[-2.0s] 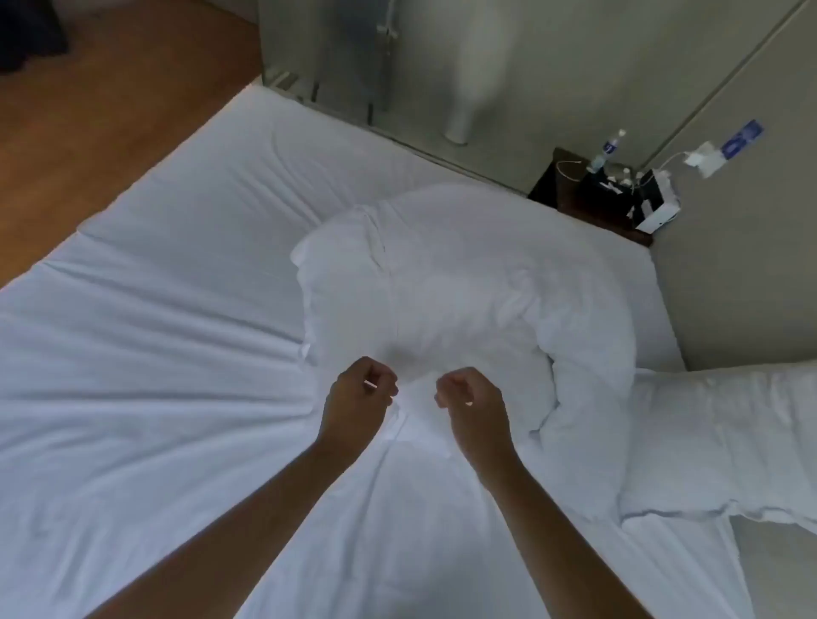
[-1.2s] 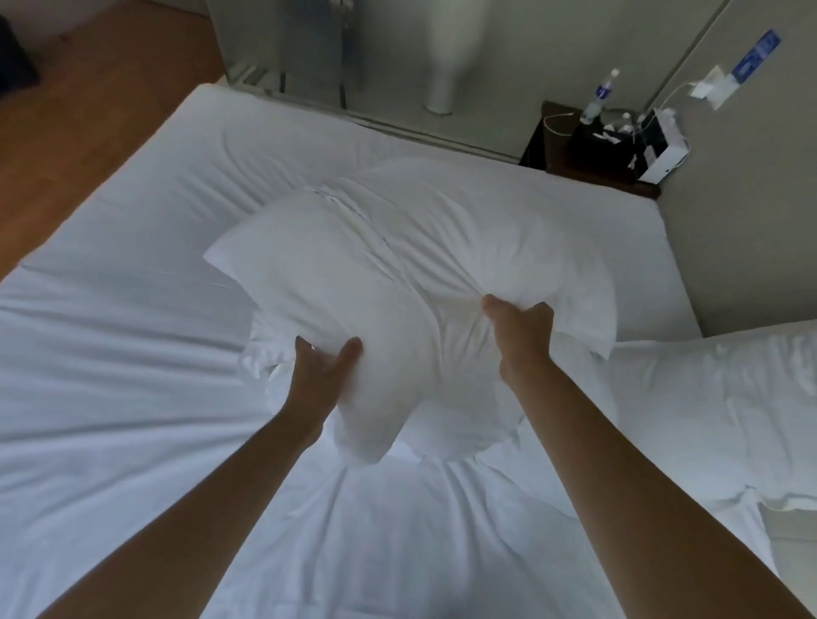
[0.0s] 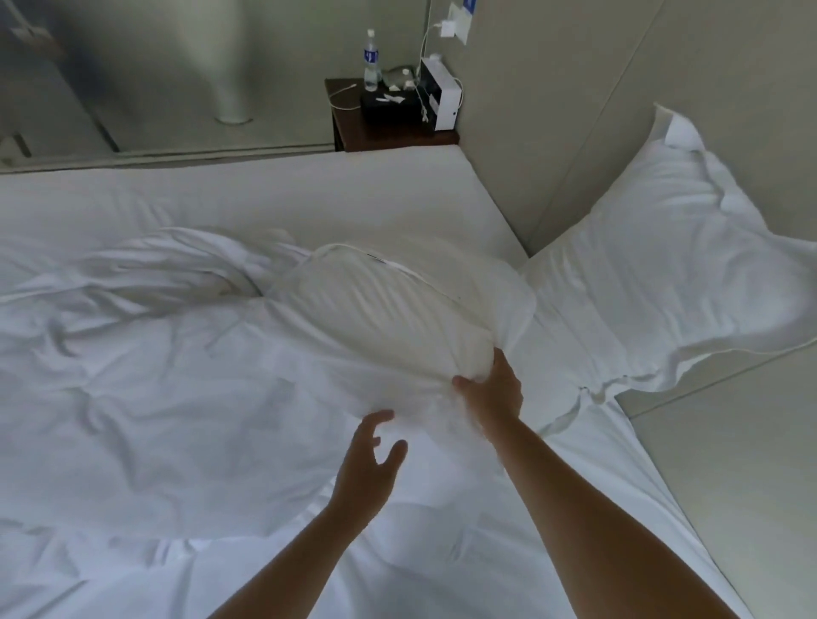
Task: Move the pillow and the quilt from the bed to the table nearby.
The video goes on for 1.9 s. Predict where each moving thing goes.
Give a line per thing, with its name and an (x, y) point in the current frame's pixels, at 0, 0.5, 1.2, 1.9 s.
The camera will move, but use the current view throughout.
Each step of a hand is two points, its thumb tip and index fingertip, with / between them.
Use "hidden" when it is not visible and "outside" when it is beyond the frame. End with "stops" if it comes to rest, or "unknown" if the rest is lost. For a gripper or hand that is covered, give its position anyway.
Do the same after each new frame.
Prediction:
white pillow: (402, 338) (447, 352) (457, 352) (457, 352)
left hand: (403, 438)/(390, 408) (394, 386)/(391, 354) (234, 463)/(243, 442) (40, 466)/outside
right hand: (456, 376)/(492, 350) (522, 397)/(539, 386) (404, 403)/(460, 368) (272, 436)/(317, 390)

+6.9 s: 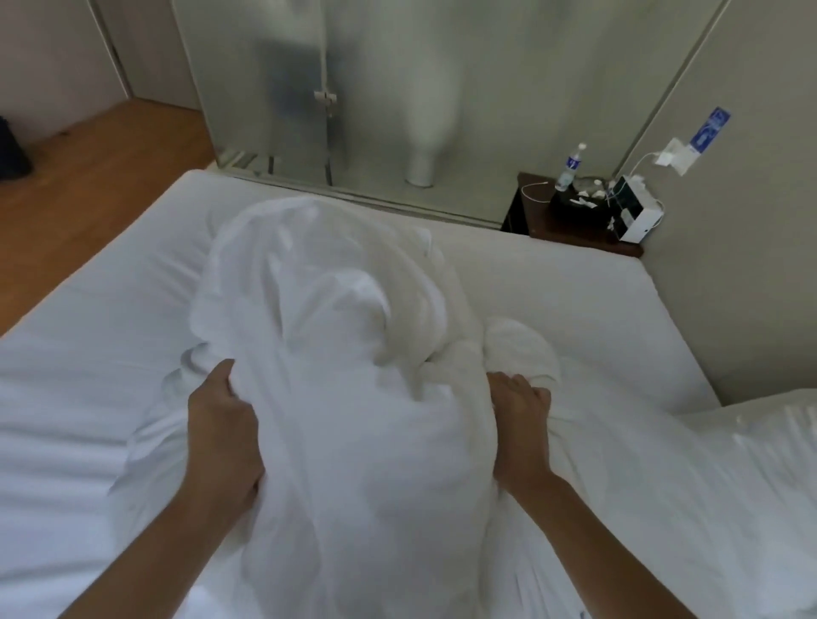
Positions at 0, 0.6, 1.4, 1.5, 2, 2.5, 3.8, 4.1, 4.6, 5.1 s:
white quilt: (357, 421) (263, 270) hidden hidden hidden hidden hidden hidden hidden hidden
left hand: (258, 396)/(255, 398) outside unknown
right hand: (484, 423)/(480, 411) (591, 237)/(585, 229) unknown

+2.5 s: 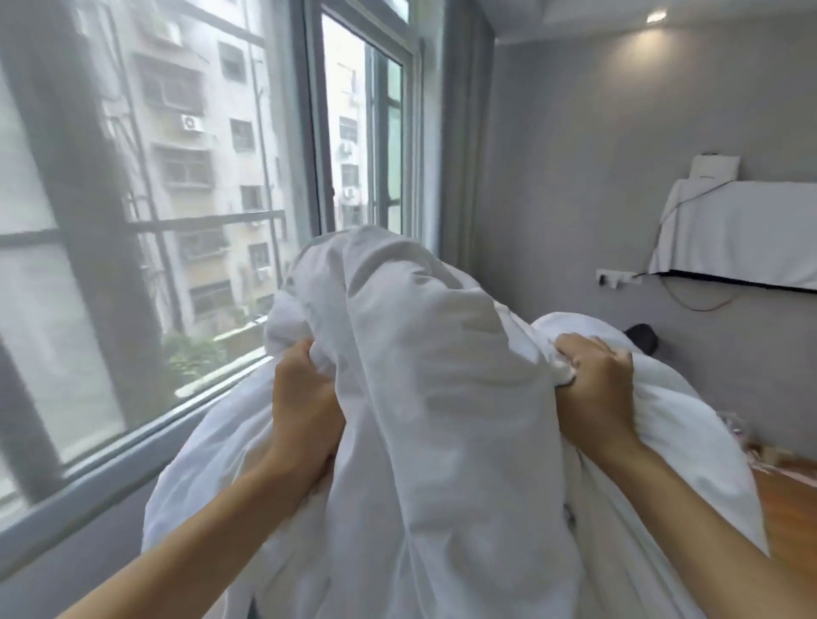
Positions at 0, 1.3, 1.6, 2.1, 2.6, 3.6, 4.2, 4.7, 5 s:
white quilt: (447, 447) (167, 568) (150, 598) outside stops
left hand: (364, 362)/(336, 375) outside outside outside outside unknown
right hand: (552, 368)/(573, 376) (293, 575)/(277, 548) (319, 551)/(302, 517) (266, 606)/(271, 582) outside unknown

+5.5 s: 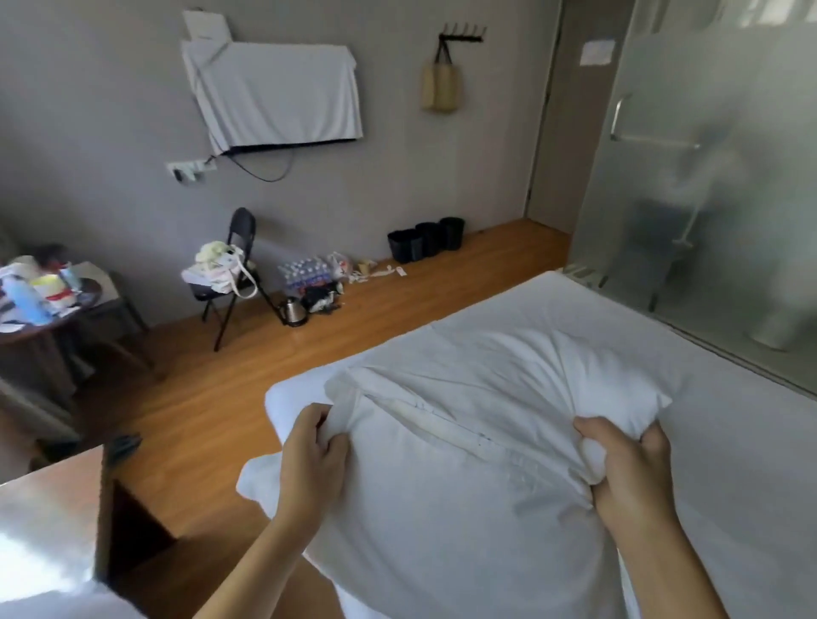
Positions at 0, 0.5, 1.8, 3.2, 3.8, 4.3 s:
white pillow: (472, 479) outside hidden hidden hidden hidden
left hand: (333, 438)/(340, 429) outside unknown
right hand: (573, 421)/(593, 393) outside/(3, 337) unknown

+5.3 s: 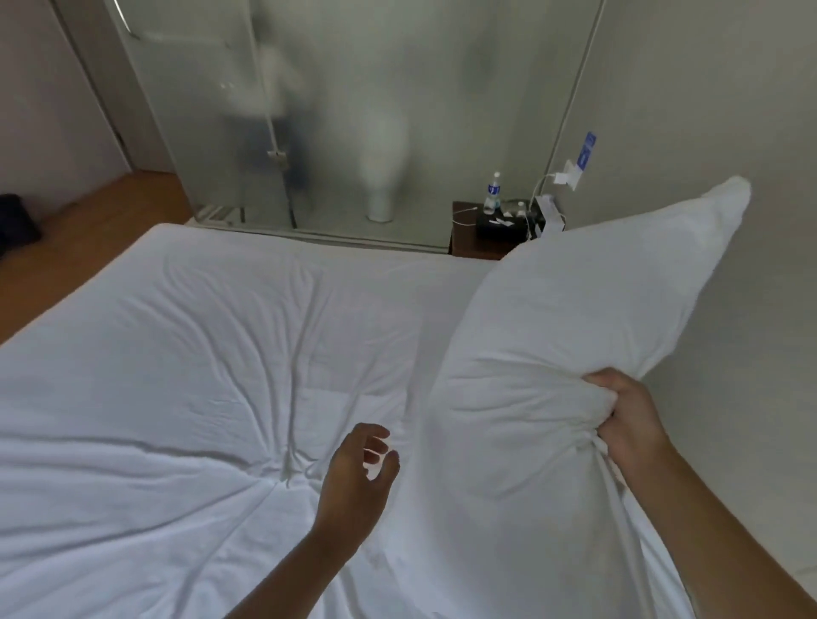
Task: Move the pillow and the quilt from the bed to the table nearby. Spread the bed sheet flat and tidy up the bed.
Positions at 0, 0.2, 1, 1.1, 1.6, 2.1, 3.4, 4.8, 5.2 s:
white pillow with flanged edge: (549, 402) (346, 425) hidden hidden hidden hidden hidden hidden hidden
left hand: (392, 454)/(391, 437) (323, 427)/(307, 409) unknown
right hand: (579, 381)/(578, 381) (524, 383)/(525, 381) unknown

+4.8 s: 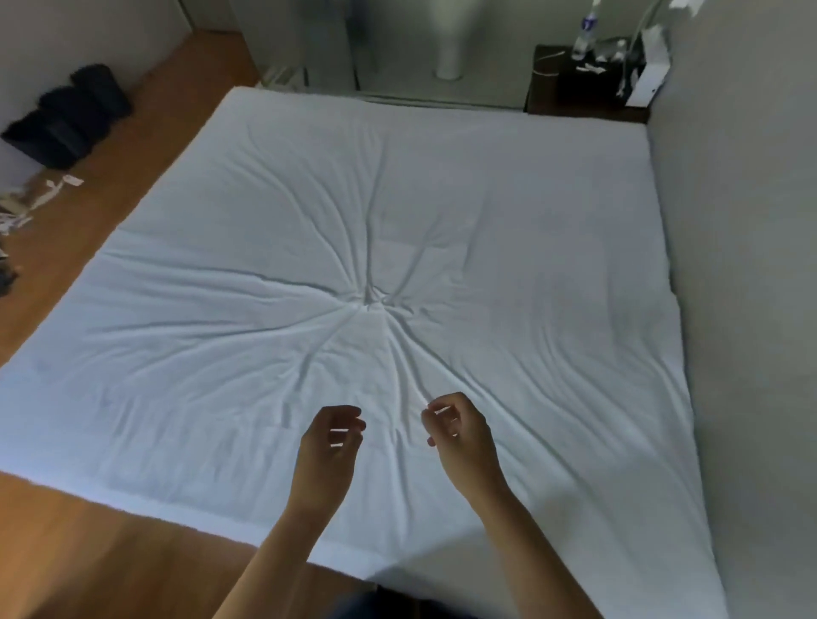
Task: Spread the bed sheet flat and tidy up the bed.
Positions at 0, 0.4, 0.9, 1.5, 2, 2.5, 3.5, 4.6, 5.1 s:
white bed sheet: (383, 313) (383, 313) (383, 313) (383, 313) (383, 313) (538, 355) (537, 352) (531, 342) (502, 331)
left hand: (352, 432)/(360, 416) (447, 458)/(456, 445) (556, 544)/(566, 535) (692, 521)/(695, 514) (686, 437)/(674, 436) (653, 406)/(634, 405) (671, 406)/(666, 410) (675, 399)/(655, 397) (639, 391)/(641, 399)
right hand: (426, 415)/(429, 414) (497, 466)/(501, 468) (609, 556)/(612, 557) (715, 500)/(717, 504) (683, 404)/(685, 404) (645, 359)/(652, 355) (678, 356)/(678, 354) (635, 354)/(643, 343) (635, 355)/(638, 351)

